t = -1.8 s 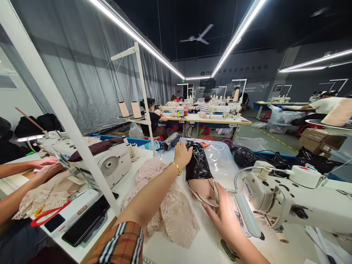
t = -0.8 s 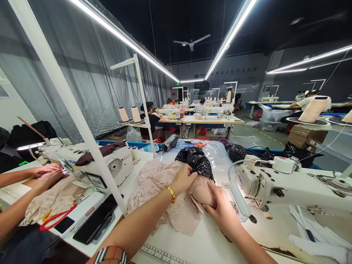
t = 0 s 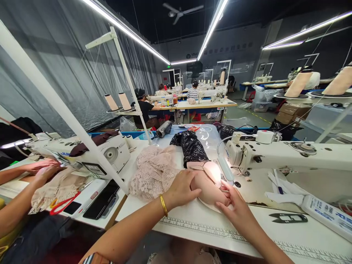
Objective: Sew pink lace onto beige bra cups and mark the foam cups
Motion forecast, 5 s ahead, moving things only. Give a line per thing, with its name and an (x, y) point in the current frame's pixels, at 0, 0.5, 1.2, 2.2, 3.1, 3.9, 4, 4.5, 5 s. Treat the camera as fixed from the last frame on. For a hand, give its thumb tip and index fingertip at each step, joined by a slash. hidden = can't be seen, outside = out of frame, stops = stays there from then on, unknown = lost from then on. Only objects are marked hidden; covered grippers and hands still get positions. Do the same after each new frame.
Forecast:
left hand: (197, 189)/(199, 174) (199, 182)/(200, 175) (186, 172)/(194, 165) (193, 185)/(192, 188) (193, 179)/(205, 175) (193, 176)/(198, 177) (194, 177)/(199, 178) (193, 178)/(198, 178) (198, 176)/(198, 177)
right hand: (218, 199)/(220, 182) (226, 199)/(224, 192) (239, 203)/(234, 196) (219, 198)/(215, 194) (284, 216)/(286, 214) (220, 194)/(216, 188) (220, 193)/(216, 188) (225, 188)/(222, 189) (225, 185)/(224, 194)

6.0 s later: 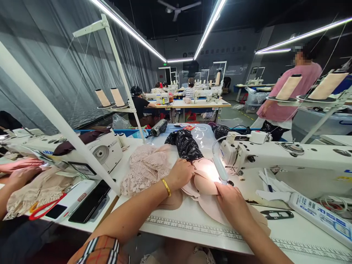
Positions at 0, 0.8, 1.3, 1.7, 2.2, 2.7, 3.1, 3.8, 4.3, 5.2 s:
large stack of beige foam cups: (206, 180) (227, 199) (231, 199) (238, 204) (240, 204) (248, 211) (251, 214) (244, 213) (238, 212) (241, 213)
left hand: (191, 171)/(190, 173) (182, 202)/(193, 192) (202, 182)/(205, 185) (185, 178)/(191, 178) (189, 213)/(197, 197) (216, 202)/(229, 199) (222, 214)/(241, 209) (202, 210)/(210, 195) (190, 185)/(190, 186) (168, 184)/(165, 174)
right hand: (222, 192)/(215, 194) (252, 208)/(239, 194) (254, 203)/(240, 193) (251, 200)/(242, 192) (254, 201)/(247, 193) (272, 219)/(252, 198) (280, 225)/(258, 196) unknown

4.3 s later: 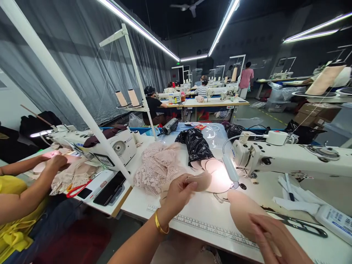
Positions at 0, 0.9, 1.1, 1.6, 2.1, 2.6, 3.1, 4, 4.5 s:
large stack of beige foam cups: (246, 213) (250, 215) (248, 213) (253, 211) stops
small stack of beige foam cups: (167, 192) (181, 188) (172, 189) stops
beige foam cup piece: hidden hidden hidden hidden (209, 200) (215, 225) (239, 235) (205, 196) (158, 175)
beige foam cup piece: hidden hidden hidden hidden hidden (240, 201) (249, 202) (239, 221) (186, 191)
left hand: (197, 182)/(198, 183) (176, 179)/(174, 169) (209, 194)/(217, 192) (168, 177)/(168, 168) (193, 196)/(198, 176) (212, 219)/(214, 210) (210, 210)/(220, 216) (200, 199)/(196, 197) (153, 181)/(149, 176)
right hand: (254, 230)/(248, 218) (277, 219)/(272, 210) (262, 219)/(255, 210) (225, 185)/(217, 184) (220, 195)/(215, 195) (251, 200)/(242, 196) (282, 216)/(278, 202) (249, 217)/(240, 202) (191, 187)/(191, 186)

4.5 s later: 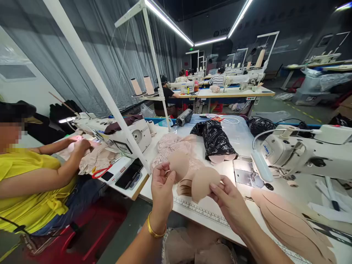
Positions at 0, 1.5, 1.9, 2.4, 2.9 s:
beige foam cup piece: (178, 166) (229, 176) (224, 199) (216, 189) (180, 187)
beige foam cup piece: (205, 183) (197, 185) (243, 200) (243, 194) (194, 181)
left hand: (173, 171)/(167, 165) (234, 173)/(225, 174) (238, 195)/(236, 192) (215, 180)/(210, 176) (184, 176)/(186, 174)
right hand: (214, 181)/(211, 180) (272, 223)/(262, 203) (260, 197)/(251, 190) (257, 195)/(253, 190) (210, 179)/(210, 172)

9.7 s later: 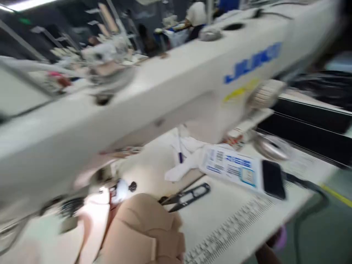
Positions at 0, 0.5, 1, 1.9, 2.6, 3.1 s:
large stack of beige foam cups: (143, 233) (143, 233) (143, 233) outside hidden outside

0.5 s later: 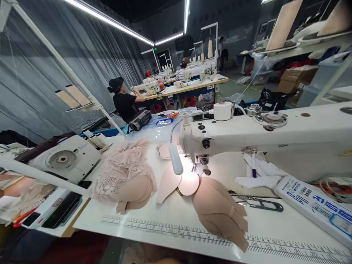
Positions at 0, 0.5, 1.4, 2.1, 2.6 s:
large stack of beige foam cups: (220, 210) (220, 210) outside (168, 250) (144, 205)
left hand: (191, 247)/(199, 253) outside outside/(184, 237) outside/(169, 250) (120, 221)/(137, 193)

